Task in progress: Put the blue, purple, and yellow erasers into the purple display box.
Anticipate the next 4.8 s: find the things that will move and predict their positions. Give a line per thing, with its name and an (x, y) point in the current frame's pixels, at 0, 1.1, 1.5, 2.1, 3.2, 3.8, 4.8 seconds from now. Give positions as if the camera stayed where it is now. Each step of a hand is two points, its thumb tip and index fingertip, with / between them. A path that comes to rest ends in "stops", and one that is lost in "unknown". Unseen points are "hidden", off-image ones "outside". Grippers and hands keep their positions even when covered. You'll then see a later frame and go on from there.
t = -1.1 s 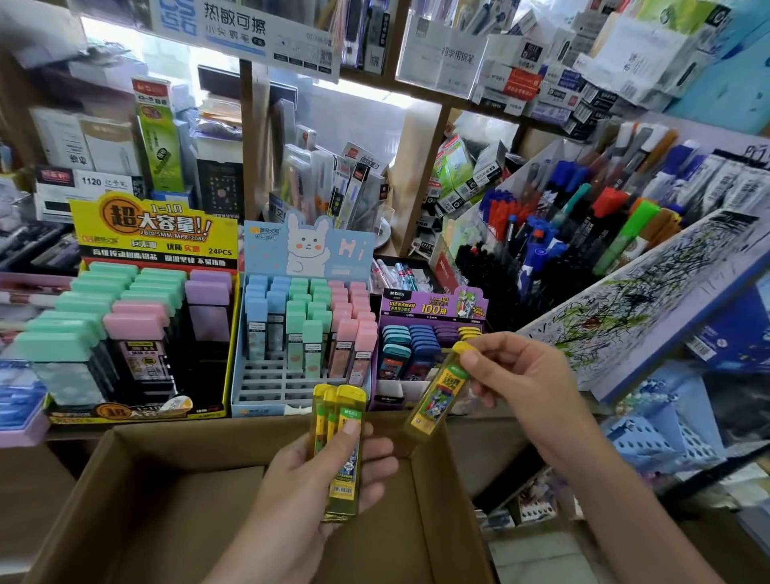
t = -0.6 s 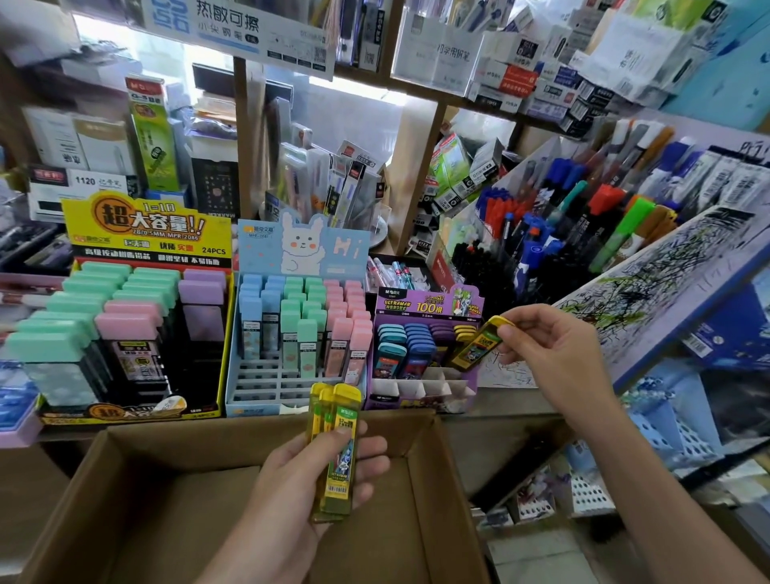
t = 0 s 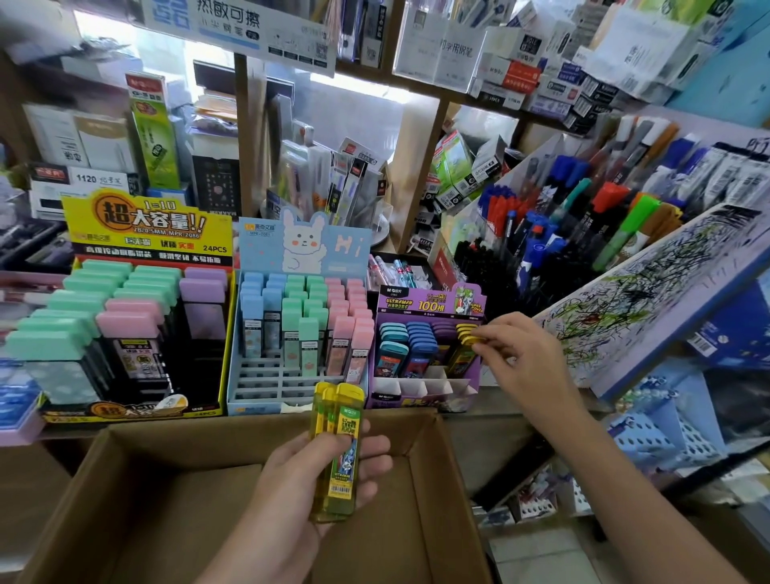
yellow eraser case: (343, 452) (380, 440) (463, 374) (480, 349) hidden (471, 365) hidden
yellow eraser case: (328, 427) (336, 457) (335, 452) (340, 452) (358, 446) (378, 454) (480, 351)
yellow eraser case: (319, 427) (318, 436) (316, 437) (316, 439) (323, 440) (335, 449) (321, 451)
left hand: (351, 442)/(371, 429) (353, 429)/(371, 437) (343, 424)/(369, 434) (349, 429)/(366, 434) (364, 439)/(365, 425) (371, 438)/(381, 441) (342, 427)/(366, 434)
right hand: (478, 344)/(474, 333) (404, 397)/(402, 388) (484, 355)/(484, 343) (496, 337)/(497, 323) (463, 360)/(458, 356) (395, 403)/(391, 391) (501, 337)/(496, 322)

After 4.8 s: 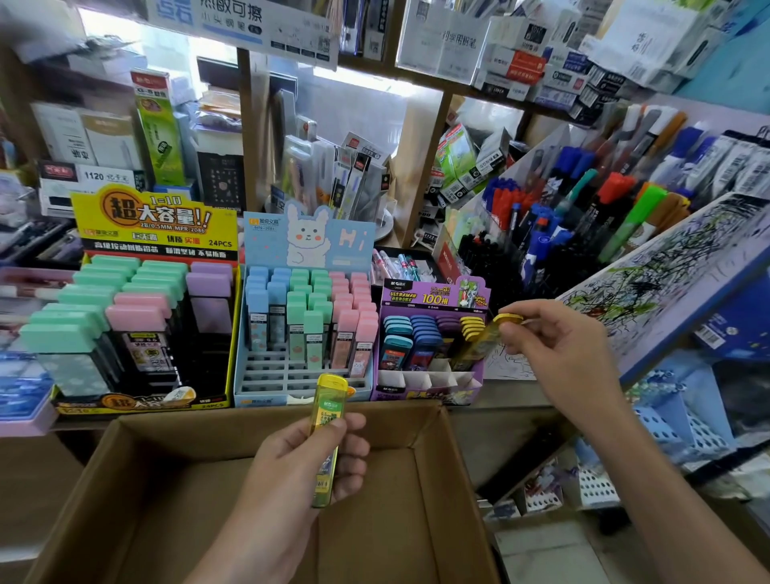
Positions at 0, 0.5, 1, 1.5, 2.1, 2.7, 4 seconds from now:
yellow eraser case: (484, 343) (471, 352) (473, 354) (473, 354) (473, 354) hidden hidden
yellow eraser case: (326, 441) (329, 441) (328, 438) (361, 431) (394, 442) (492, 355) (484, 369)
left hand: (347, 418)/(370, 424) (350, 419)/(373, 422) (343, 412)/(370, 421) (364, 409)/(390, 404) (405, 403)/(407, 396) (491, 330)/(489, 325) (490, 350)/(478, 336)
right hand: (505, 329)/(500, 314) (485, 348)/(486, 331) (487, 350)/(493, 339) (376, 462)/(369, 451) (391, 484)/(390, 468) (381, 540)/(385, 517) (380, 551)/(384, 523)

